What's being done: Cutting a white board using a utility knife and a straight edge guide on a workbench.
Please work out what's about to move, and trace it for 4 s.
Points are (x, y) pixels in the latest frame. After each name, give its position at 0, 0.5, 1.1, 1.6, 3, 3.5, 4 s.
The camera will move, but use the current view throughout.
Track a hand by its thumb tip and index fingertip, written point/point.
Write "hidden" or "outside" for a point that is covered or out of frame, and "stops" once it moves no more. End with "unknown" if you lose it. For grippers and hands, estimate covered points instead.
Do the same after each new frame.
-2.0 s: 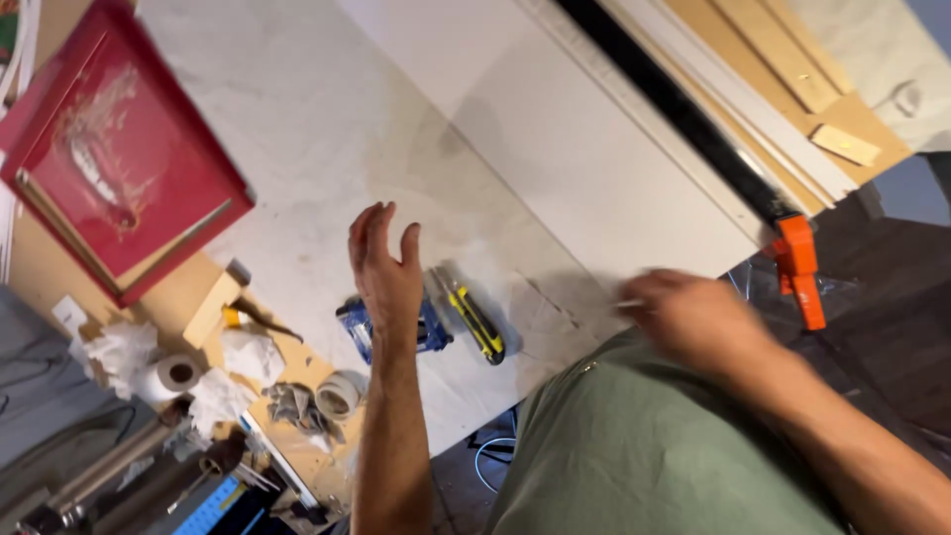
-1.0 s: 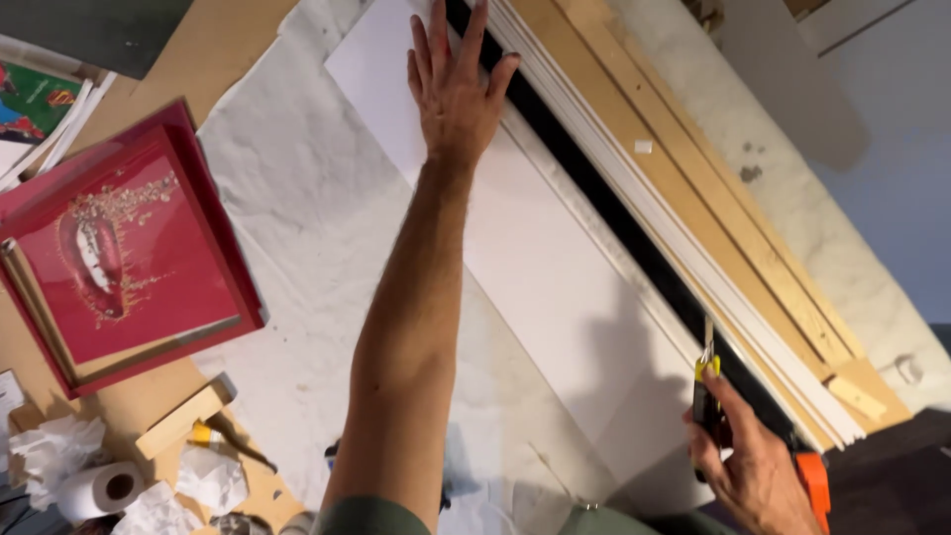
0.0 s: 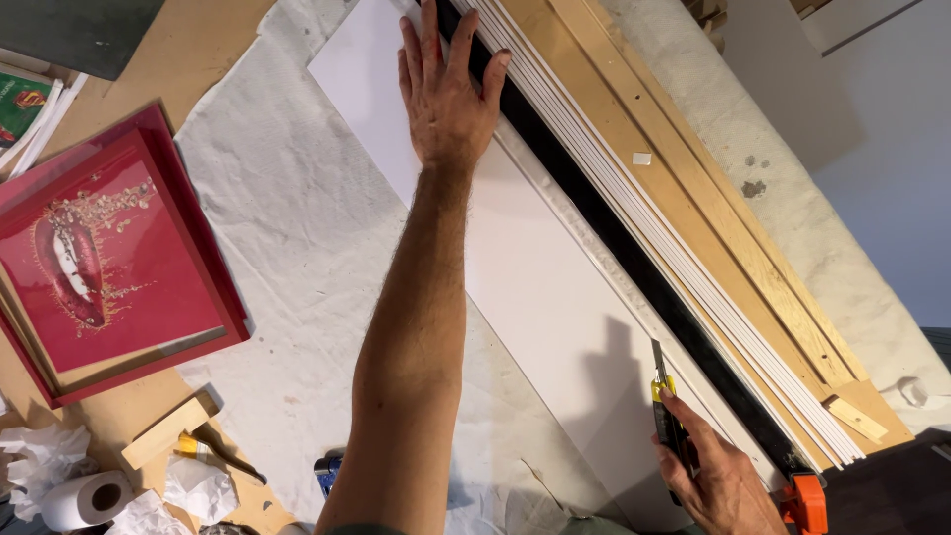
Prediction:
yellow and black utility knife: (667, 412) (664, 408) (669, 410) (676, 301) hidden hidden hidden
left hand: (506, 56)/(474, 15) (504, 55)/(474, 16) (505, 52)/(443, 11) (513, 97)/(439, 6) (517, 113)/outside (514, 114)/outside (519, 113)/outside
right hand: (662, 455)/(664, 392) (660, 452)/(662, 391) (663, 452)/(675, 382) (674, 346)/(697, 292) unknown

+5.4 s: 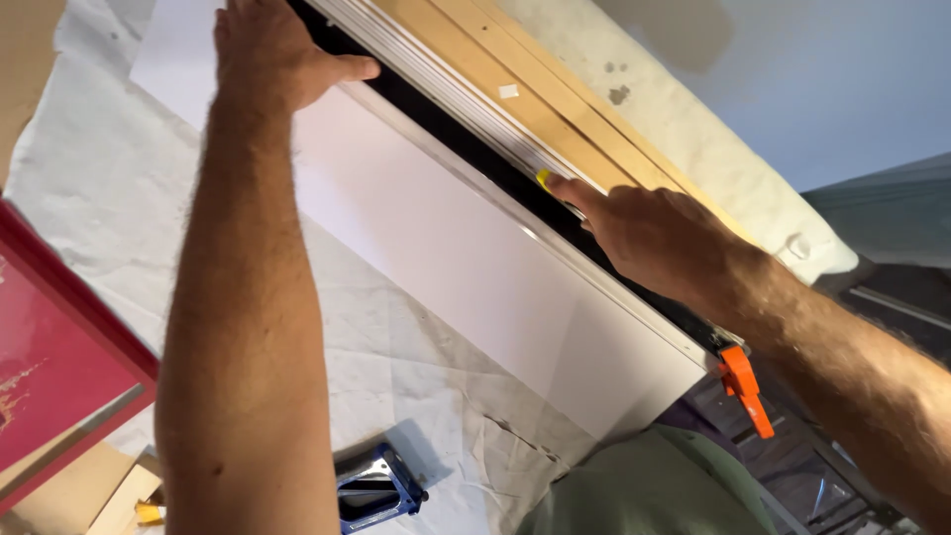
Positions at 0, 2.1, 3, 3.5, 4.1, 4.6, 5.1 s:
yellow and black utility knife: (562, 190) (811, 389) (567, 480) stops
orange spring clamp: (743, 386) (743, 386) (743, 386) (728, 365) (694, 347) stops
long white board: (416, 238) (416, 238) (416, 238) (416, 238) (416, 238) (454, 248) (480, 261)
left hand: (377, 72)/outside (343, 56)/(280, 45) (607, 257)/(605, 207) (707, 353)/(709, 301) (604, 379)/(574, 340) (592, 425)/(543, 385) (599, 427)/(545, 385)
right hand: (596, 224)/(558, 182) (855, 450)/(780, 378) (560, 464)/(569, 427) (725, 404)/(746, 362) (701, 381)/(703, 359) stops

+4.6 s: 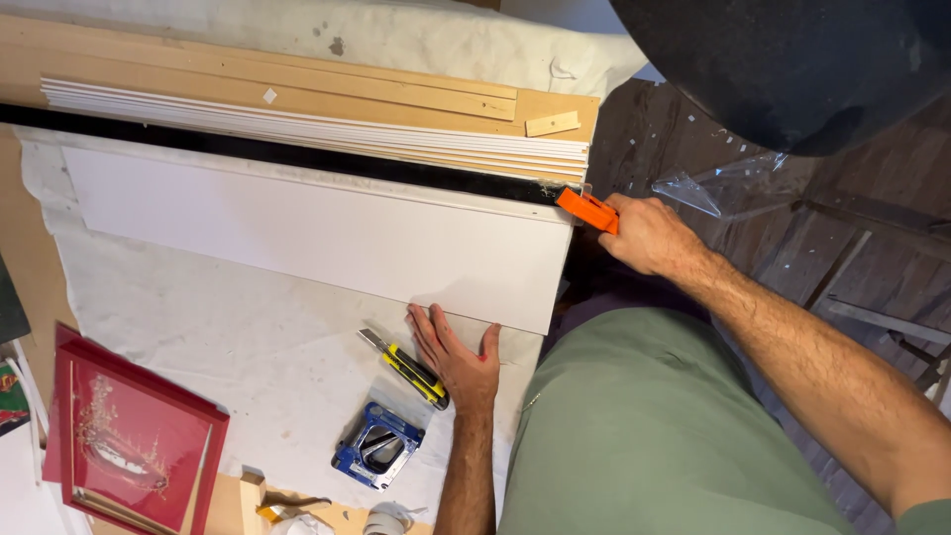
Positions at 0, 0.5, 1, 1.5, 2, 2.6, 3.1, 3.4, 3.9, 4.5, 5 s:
left hand: (501, 322)/(433, 306) (501, 321)/(435, 305) (510, 313)/(446, 289) (564, 218)/(531, 163) (563, 215)/(531, 164) (564, 215)/(531, 166) (563, 216)/(530, 166) (563, 217)/(530, 167) (529, 224)/(480, 181) (557, 226)/(534, 182) (561, 213)/(543, 165)

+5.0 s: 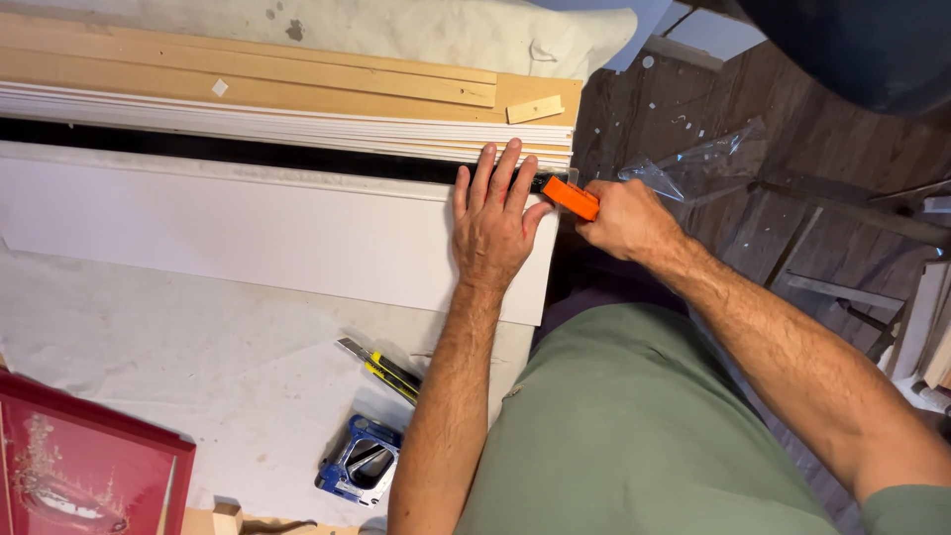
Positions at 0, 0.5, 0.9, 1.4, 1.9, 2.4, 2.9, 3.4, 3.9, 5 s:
yellow and black utility knife: (389, 373) (389, 373) (387, 374) (440, 280) (454, 267) (441, 271) (437, 272) (416, 240) (165, 131) hidden
orange spring clamp: (571, 198) (581, 209) (588, 215) stops
left hand: (555, 205)/(534, 157) (497, 234)/(448, 199) (406, 364)/(369, 363) (227, 220)/(180, 216) (107, 134)/(57, 123) (105, 137)/(54, 125) (107, 136)/(55, 125) (111, 134)/(41, 142) (135, 133)/(38, 140) (186, 146)/(38, 141)
right hand: (580, 228)/(581, 204) (600, 244)/(617, 206) (520, 299)/(515, 293) (450, 306)/(465, 296) (458, 289)/(471, 272) (448, 294)/(460, 279) (443, 296)/(456, 281) (421, 266)/(439, 254) (205, 160)/(196, 114) (67, 104)/(81, 95)

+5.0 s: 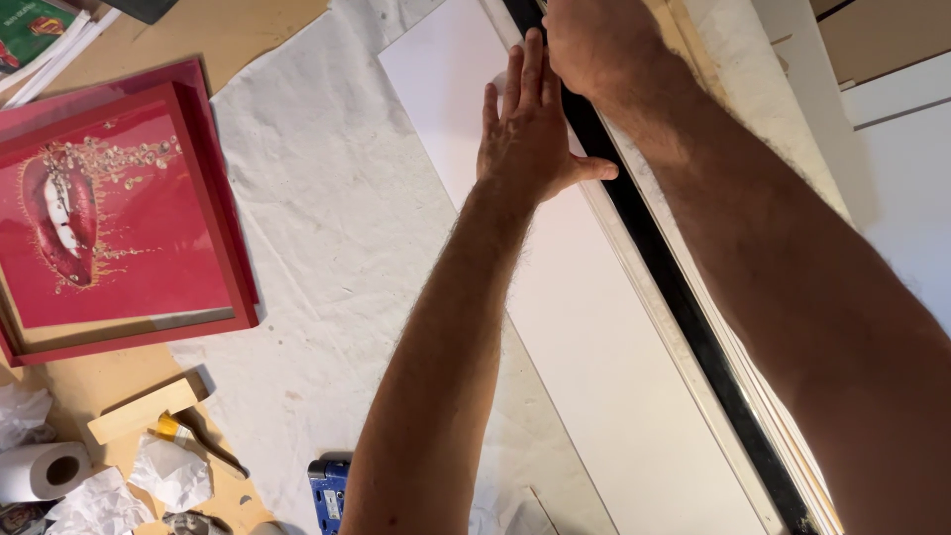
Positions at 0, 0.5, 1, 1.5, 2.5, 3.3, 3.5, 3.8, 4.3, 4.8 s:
yellow and black utility knife: hidden hidden hidden (643, 169) (752, 377) (799, 482) (807, 498) (816, 524) outside outside
left hand: (616, 176)/(546, 46) (615, 175)/(542, 45) (612, 173)/(545, 55) (613, 169)/(547, 70) (614, 170)/(548, 64) (609, 172)/(548, 56) (607, 172)/(547, 55) (612, 174)/(553, 60) (606, 177)/(548, 63) (642, 232)/(670, 147)

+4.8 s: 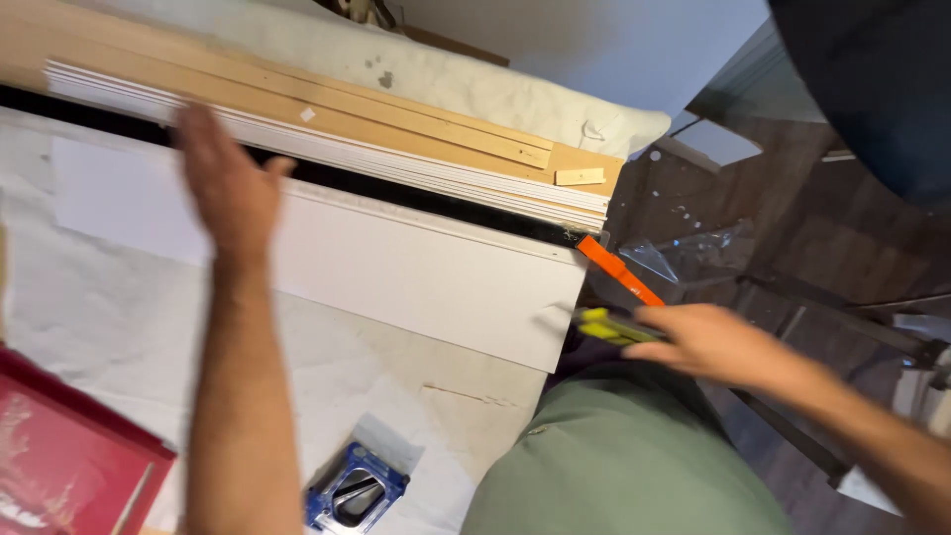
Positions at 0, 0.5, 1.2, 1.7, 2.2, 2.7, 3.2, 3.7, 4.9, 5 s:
yellow and black utility knife: (612, 327) (415, 375) (415, 375) (415, 375) (415, 375) (415, 375) (415, 375) (437, 388) (478, 283) (479, 279)
orange spring clamp: (620, 272) (620, 272) (592, 258) (592, 259) (592, 260) (592, 260) (594, 259) (604, 255) (578, 268) (578, 268)
left hand: (290, 165)/(202, 109) (556, 260)/(536, 216) (579, 259)/(562, 213) (579, 261)/(561, 215) (579, 262)/(561, 216) (579, 261)/(561, 216) (581, 262)/(560, 216) (435, 357)/(370, 350) (185, 141)/(131, 131) (170, 130)/(119, 118)
right hand: (630, 359)/(638, 335) (574, 329)/(577, 318) (604, 287)/(602, 267) (606, 287)/(603, 270) (607, 286)/(603, 270) (606, 285)/(603, 269) (605, 286)/(603, 266) (612, 286)/(615, 270) (474, 306)/(472, 299) (473, 299)/(472, 291)

